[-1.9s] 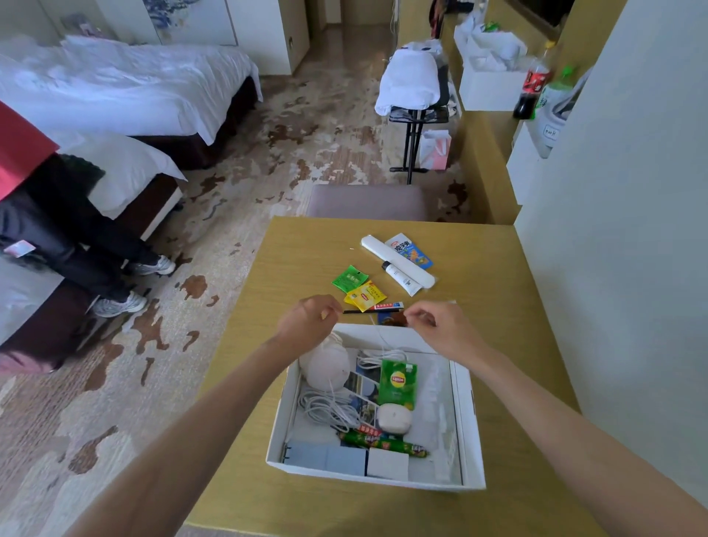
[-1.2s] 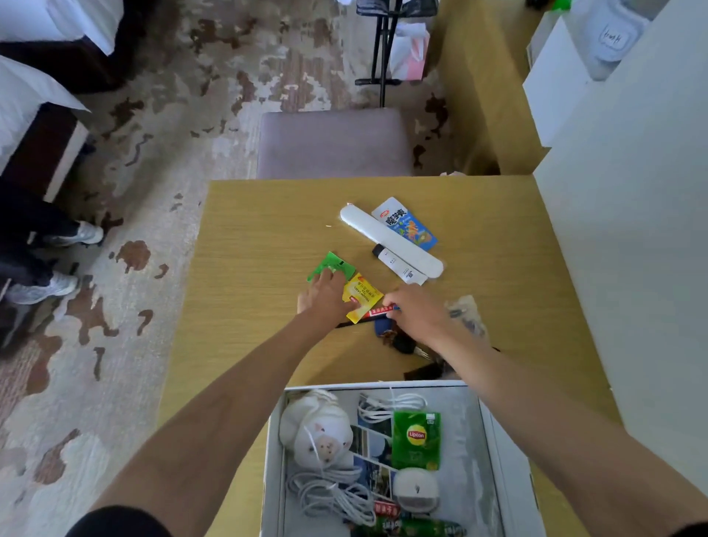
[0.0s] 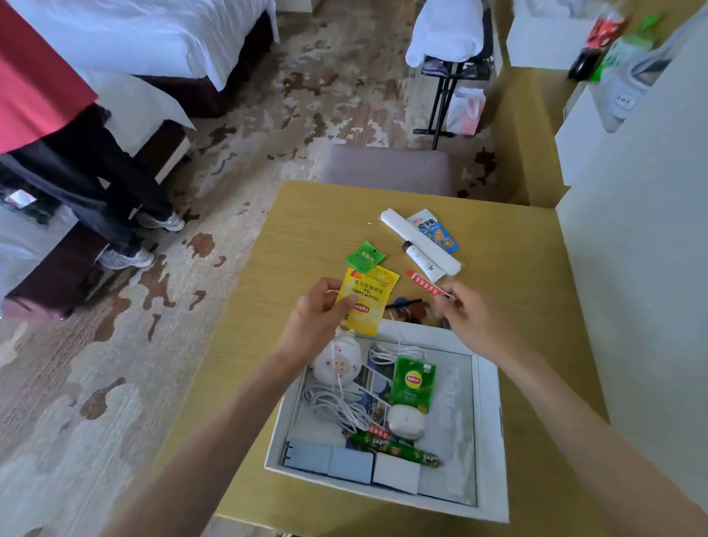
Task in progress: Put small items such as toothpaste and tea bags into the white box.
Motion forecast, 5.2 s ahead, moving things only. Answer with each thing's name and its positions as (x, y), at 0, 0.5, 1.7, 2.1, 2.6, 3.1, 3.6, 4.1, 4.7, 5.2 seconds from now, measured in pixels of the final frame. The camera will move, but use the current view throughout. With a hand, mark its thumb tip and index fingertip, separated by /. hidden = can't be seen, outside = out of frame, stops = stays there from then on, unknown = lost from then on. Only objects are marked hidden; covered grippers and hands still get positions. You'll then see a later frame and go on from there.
yellow Lipton tea bag: (365, 301) (361, 376) (420, 383) stops
small red and white toothpaste tube: (428, 286) (385, 402) (388, 438) stops
green tea bag: (366, 257) (366, 257) (366, 257) (366, 257) (366, 257) (368, 260) (355, 251) (319, 244) (411, 288) (401, 364)
yellow tea bag: (383, 276) (383, 276) (383, 276) (383, 276) (383, 276) (374, 281) (374, 293) (384, 246) (436, 307) (418, 376)
left hand: (354, 294)/(350, 294) (349, 367)/(345, 362) (395, 367)/(396, 365) (383, 339)/(390, 340) (343, 267)/(350, 266) (365, 271)/(348, 252) (348, 256)/(342, 253) (314, 260)/(309, 254) (419, 316)/(417, 311) (401, 359)/(391, 350)
right hand: (438, 295)/(434, 302) (391, 402)/(394, 407) (429, 365)/(420, 358) (419, 366)/(417, 349) (400, 283)/(403, 286) (375, 287)/(391, 268) (373, 287)/(391, 275) (386, 238)/(386, 240) (439, 306)/(453, 298) (424, 373)/(422, 350)

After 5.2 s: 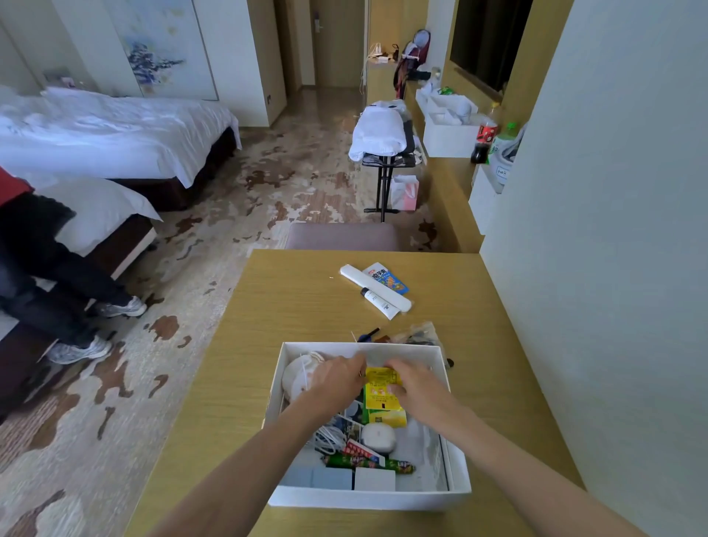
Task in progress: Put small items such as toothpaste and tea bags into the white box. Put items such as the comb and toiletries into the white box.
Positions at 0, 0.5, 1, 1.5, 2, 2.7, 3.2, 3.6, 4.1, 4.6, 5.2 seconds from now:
green tea bag: (367, 382) (367, 404) (369, 399) stops
yellow tea bag: (383, 389) (385, 401) stops
black pencil: (370, 334) (370, 334) (370, 334) (370, 334) (351, 333) (323, 325) (308, 421) (351, 452) (346, 465) (344, 457) (344, 457)
keys with blue fob and brown tag: (375, 339) (375, 339) (375, 339) (370, 341) (375, 325) (362, 373) (340, 411) stops
black comb: (449, 362) (449, 362) (449, 362) (449, 362) (449, 362) (449, 362) (449, 362) (449, 362) (449, 362) (449, 362) (434, 354)
left hand: (366, 373)/(357, 369) (357, 380)/(353, 387) (331, 318)/(332, 324) (350, 335)/(349, 337) (353, 336)/(346, 338) (314, 353)/(316, 349) (308, 422)/(315, 420) (337, 449)/(346, 443) (329, 433)/(333, 429) (345, 373)/(345, 376) (384, 304)/(386, 309)
right hand: (387, 384)/(383, 365) (395, 399)/(387, 374) (402, 327)/(398, 313) (368, 338)/(379, 340) (379, 320)/(384, 323) (361, 349)/(364, 361) (374, 365)/(363, 381) (376, 457)/(371, 459) (375, 462)/(377, 458) (374, 401)/(387, 410) (430, 326)/(430, 324)

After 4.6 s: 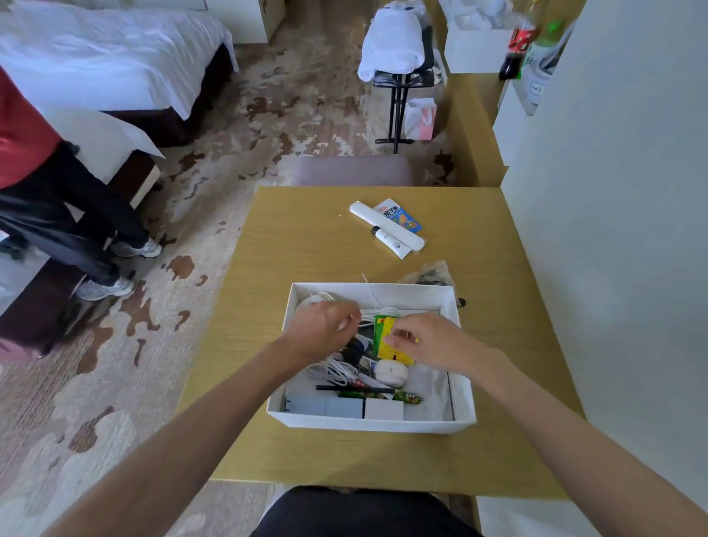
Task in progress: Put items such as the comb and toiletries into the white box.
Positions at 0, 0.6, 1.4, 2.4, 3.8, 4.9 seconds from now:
black comb: (460, 302) (444, 306) (428, 310) (408, 251) (354, 390) (376, 390)
black adapter in clear bag: (430, 277) (430, 277) (455, 260) (477, 241) (414, 374) (416, 390)
left hand: (355, 314)/(356, 317) (396, 244)/(397, 250) (415, 304)/(405, 295) (383, 258)/(379, 253) (331, 374)/(335, 370) (367, 384)/(373, 380)
right hand: (384, 340)/(398, 348) (443, 266)/(444, 264) (447, 258)/(464, 254) (483, 238)/(484, 226) (423, 355)/(421, 344) (441, 368)/(423, 353)

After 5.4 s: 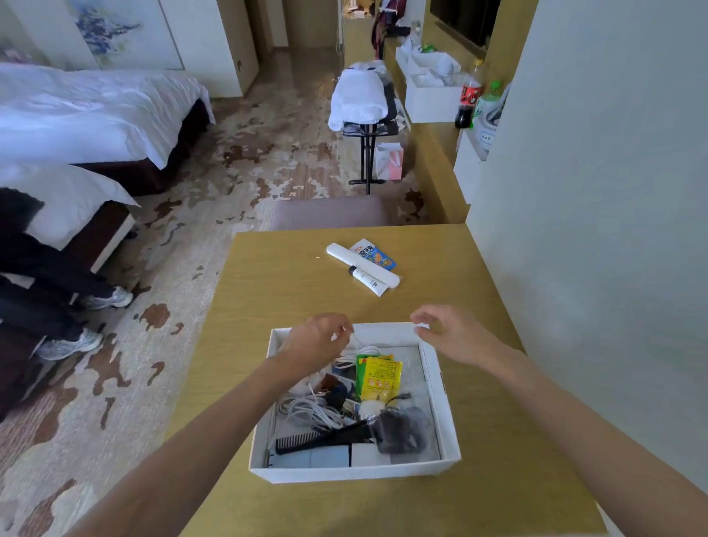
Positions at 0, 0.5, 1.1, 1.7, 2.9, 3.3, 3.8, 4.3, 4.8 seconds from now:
white tube with black cap: (368, 280) (368, 280) (367, 284) (394, 273) (323, 414) (338, 401) stops
long white toiletry packet: (363, 265) (363, 265) (360, 262) (346, 279) (274, 354) (314, 350) (355, 396) (348, 456) (345, 458)
left hand: (346, 330)/(351, 331) (330, 284)/(334, 287) (341, 262)/(349, 250) (333, 283)/(330, 278) (261, 369)/(256, 360) (290, 369)/(299, 343) (343, 414)/(351, 389) (318, 416)/(328, 411) (318, 350)/(325, 350)
right hand: (415, 328)/(409, 320) (388, 285)/(383, 284) (373, 293)/(381, 291) (393, 283)/(398, 281) (333, 426)/(333, 411) (380, 331)/(367, 324) (361, 412)/(368, 400) (385, 454)/(379, 452) (382, 371)/(376, 372)

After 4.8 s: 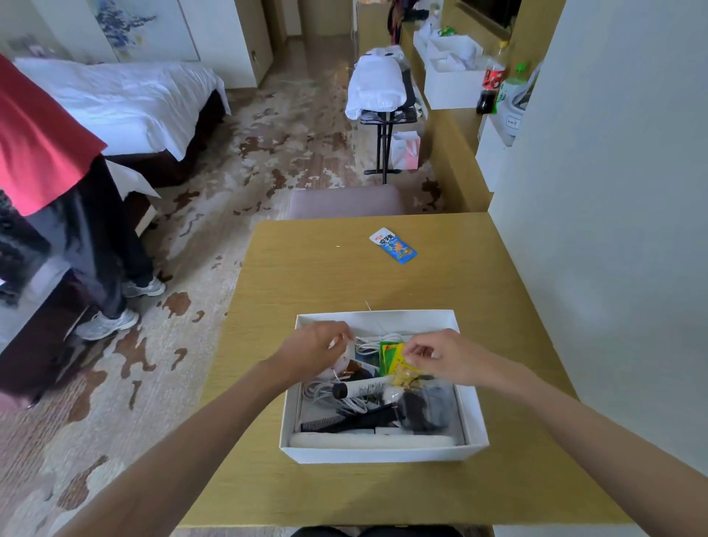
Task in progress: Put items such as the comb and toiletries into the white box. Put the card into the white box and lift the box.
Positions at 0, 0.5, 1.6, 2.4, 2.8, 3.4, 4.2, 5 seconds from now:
white cardboard box: (382, 387) (382, 387) (382, 387) (382, 395) (375, 363) (365, 328) (366, 331) (358, 334)
green tea bag: (388, 358) (388, 358) (388, 358) (388, 355) (384, 333) (375, 320) (362, 304) (365, 308)
yellow tea bag: (404, 363) (404, 363) (404, 363) (407, 361) (403, 340) (377, 292) (379, 306) (382, 310)
keys with blue fob and brown tag: (356, 371) (356, 371) (356, 371) (358, 370) (354, 349) hidden hidden hidden
black comb: (348, 421) (348, 421) (348, 421) (346, 422) (343, 396) (349, 354) hidden hidden
black adapter in clear bag: (424, 406) (424, 406) (424, 406) (423, 410) (415, 385) (405, 344) (401, 338) (396, 344)
white tube with black cap: (362, 387) (362, 387) (362, 387) (360, 384) (356, 363) (349, 348) (340, 329) (341, 338)
long white toiletry packet: (372, 441) (372, 441) (372, 441) (369, 438) (367, 410) (360, 360) (352, 365) (358, 376)
blue and white card-like packet: (393, 246) (393, 246) (391, 261) (413, 259) (431, 294) (368, 326) (347, 356) (334, 363)
left hand: (344, 336)/(350, 336) (358, 304)/(359, 306) (366, 317)/(366, 320) (364, 314)/(362, 309) (357, 297)/(355, 289) (303, 282)/(310, 266) (297, 326)/(290, 313) (283, 346)/(279, 336)
right hand: (408, 358)/(402, 359) (404, 265)/(398, 265) (394, 287)/(398, 273) (409, 252)/(413, 242) (425, 284)/(426, 276) (373, 317)/(364, 312) (425, 304)/(441, 285) (433, 323)/(441, 335)

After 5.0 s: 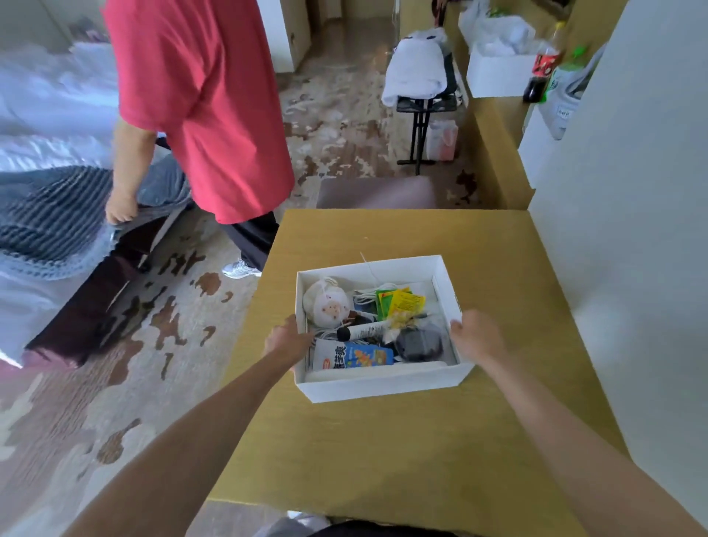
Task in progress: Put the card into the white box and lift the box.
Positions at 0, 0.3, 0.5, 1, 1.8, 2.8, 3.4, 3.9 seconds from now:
white cardboard box: (379, 328) (296, 339) (199, 369) outside outside outside outside outside
green tea bag: (388, 302) (302, 309) (198, 339) outside outside outside outside outside
yellow tea bag: (406, 306) (319, 308) (217, 334) outside outside outside outside outside
black adapter in clear bag: (418, 342) (337, 343) (239, 365) outside outside outside outside outside
white tube with black cap: (362, 331) (281, 346) (184, 384) outside outside outside outside outside
long white toiletry packet: (376, 371) (302, 386) (214, 418) outside outside outside outside outside
blue and white card-like packet: (353, 355) (280, 374) (191, 414) outside outside outside outside outside
left hand: (304, 334)/(300, 323) (215, 372)/(219, 362) (113, 430)/(122, 419) outside outside unknown
right hand: (459, 323)/(466, 336) (377, 313)/(384, 327) (287, 321)/(295, 331) (22, 400)/(38, 402) outside outside outside outside

